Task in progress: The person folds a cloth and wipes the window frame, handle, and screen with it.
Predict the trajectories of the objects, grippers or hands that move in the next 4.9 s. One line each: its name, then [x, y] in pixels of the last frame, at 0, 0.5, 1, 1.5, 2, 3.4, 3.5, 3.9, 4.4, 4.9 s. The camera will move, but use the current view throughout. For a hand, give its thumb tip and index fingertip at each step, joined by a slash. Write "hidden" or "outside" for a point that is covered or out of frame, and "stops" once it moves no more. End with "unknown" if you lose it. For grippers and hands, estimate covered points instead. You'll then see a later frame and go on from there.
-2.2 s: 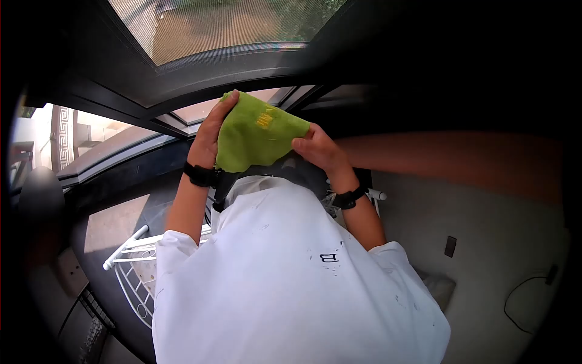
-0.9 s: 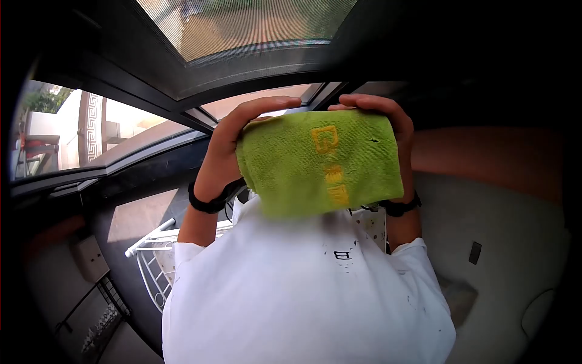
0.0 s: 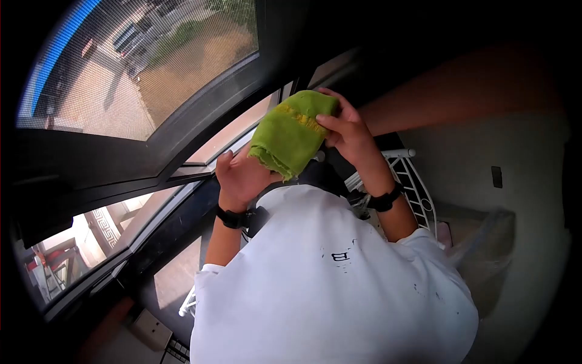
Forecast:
green cloth with yellow logo: [293, 132] [302, 97] [300, 89] [304, 120] [302, 115] [304, 156] [298, 138] [332, 80] [411, 38] [379, 39]
left hand: [224, 151]/[276, 133] [296, 114]/[300, 100] [308, 107]/[308, 89] [302, 125]/[304, 110] [300, 129]/[295, 101] [296, 147]/[291, 123] [287, 133]/[280, 110] [310, 66]/[300, 47] [392, 36]/outside [361, 35]/[357, 11]
right hand: [321, 117]/[319, 92] [324, 128]/[328, 104] [323, 119]/[334, 98] [332, 126]/[333, 115] [421, 314]/[421, 319] [302, 156]/[297, 148] [296, 137]/[288, 113] [336, 91]/[346, 59] [422, 46]/[440, 36] [397, 71]/[405, 62]

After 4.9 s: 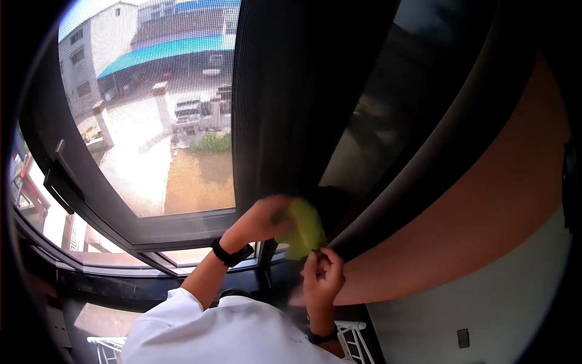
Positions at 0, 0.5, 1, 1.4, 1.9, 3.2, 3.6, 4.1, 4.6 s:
green cloth with yellow logo: [304, 227] [305, 192] [312, 184] [326, 205] [315, 209] [295, 204] [320, 196] [337, 174] [359, 184]
left hand: [292, 222]/[296, 200] [291, 188]/[285, 175] [299, 202]/[302, 182] [314, 232]/[313, 211] [301, 213]/[309, 205] [298, 232]/[279, 173] [319, 241]/[301, 158] [344, 218]/[318, 131] [370, 215]/[331, 130]
right hand: [309, 257]/[320, 250] [277, 227]/[284, 208] [293, 224]/[308, 197] [287, 247]/[290, 236] [308, 259]/[323, 231] [299, 245]/[311, 239] [339, 252]/[350, 256] [358, 225]/[390, 233] [336, 243]/[380, 222]

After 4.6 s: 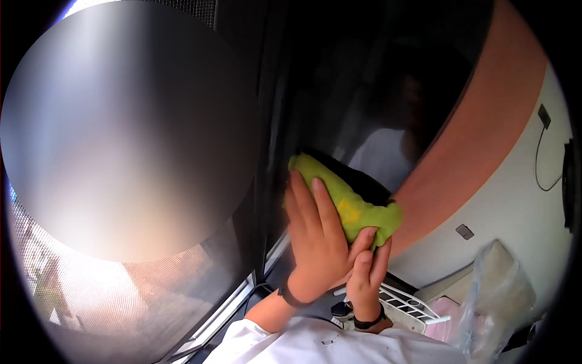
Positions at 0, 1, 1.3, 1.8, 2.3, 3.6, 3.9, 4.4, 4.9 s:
green cloth with yellow logo: [348, 205] [322, 191] [319, 193] [314, 207] [328, 198] [341, 189] [341, 193] [354, 183] [368, 184]
left hand: [370, 223]/[315, 179] [304, 206]/[289, 165] [312, 206]/[291, 163] [308, 215]/[291, 185] [307, 190]/[284, 157] [310, 174]/[287, 133] [309, 171]/[284, 134] [311, 154]/[292, 122] [312, 135]/[286, 97]
right hand: [354, 254]/[371, 219] [345, 213]/[361, 217] [344, 219]/[357, 222] [329, 223]/[345, 227] [342, 211]/[361, 218] [352, 207]/[373, 209] [351, 209]/[372, 211] [369, 196]/[390, 199] [378, 194]/[397, 186]

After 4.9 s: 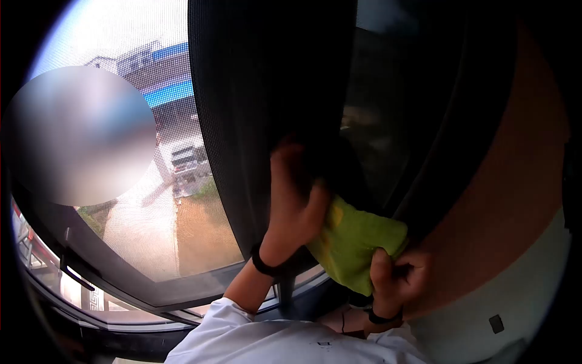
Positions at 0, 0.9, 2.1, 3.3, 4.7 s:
green cloth with yellow logo: [355, 242] [337, 202] [356, 187] [332, 217] [339, 278]
left hand: [319, 184]/[304, 146] [313, 204]/[298, 156] [349, 205]/[319, 136] [335, 238]/[316, 177] [348, 285]/[313, 257]
right hand: [365, 256]/[388, 255] [348, 245]/[369, 214] [364, 225]/[398, 211] [341, 255]/[363, 247] [362, 278]/[373, 270]

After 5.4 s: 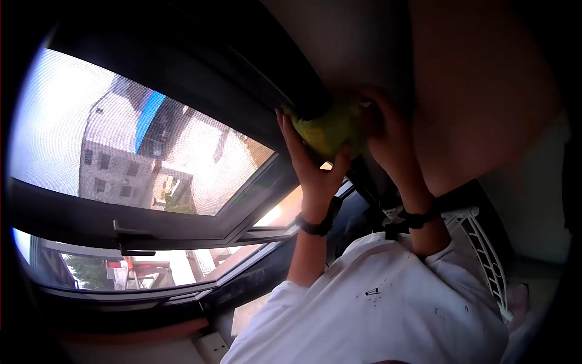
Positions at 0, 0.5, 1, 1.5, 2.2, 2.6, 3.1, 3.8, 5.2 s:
green cloth with yellow logo: [329, 129] [326, 132] [340, 136] [373, 197] [363, 234] [366, 232] [348, 246] [306, 206] [302, 188]
left hand: [345, 146]/[281, 114] [353, 154]/[295, 122] [347, 158]/[308, 123] [358, 224]/[360, 183] [361, 253]/[364, 228] [359, 245]/[356, 229] [348, 250]/[344, 219] [295, 203]/[300, 198] [293, 194]/[298, 191]
right hand: [355, 111]/[354, 95] [348, 114]/[350, 97] [348, 121]/[352, 98] [358, 154]/[361, 133] [361, 253]/[341, 210] [360, 238]/[353, 213] [336, 245]/[321, 203] [307, 204]/[307, 194] [311, 187]/[311, 180]

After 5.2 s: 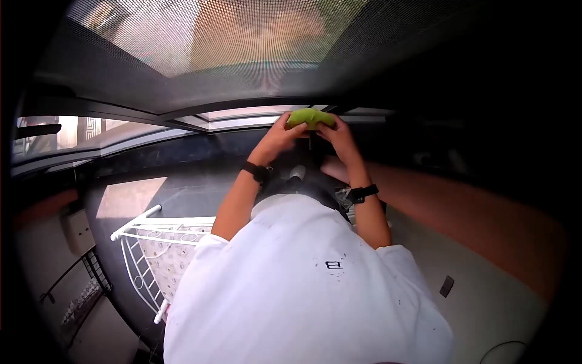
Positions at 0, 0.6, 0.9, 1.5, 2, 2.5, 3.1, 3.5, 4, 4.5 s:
green cloth with yellow logo: [310, 119] [319, 117] [315, 115] [317, 111] [315, 109] stops
left hand: [307, 125]/[302, 118] [313, 118]/[311, 117] [307, 114]/[307, 115] [309, 110]/[305, 107] [307, 107]/[305, 108] [308, 103]/[306, 105] [308, 111]/[307, 107] [307, 109]/[305, 106] [306, 109]/[306, 108] [313, 107]/[309, 107]
right hand: [318, 124]/[318, 116] [327, 110]/[325, 108] [329, 107]/[323, 106] [332, 107]/[329, 105] [326, 102]/[323, 105] [321, 99]/[319, 104] [323, 110]/[320, 104] [324, 105]/[323, 103] [327, 108]/[325, 103] [321, 103]/[323, 103]

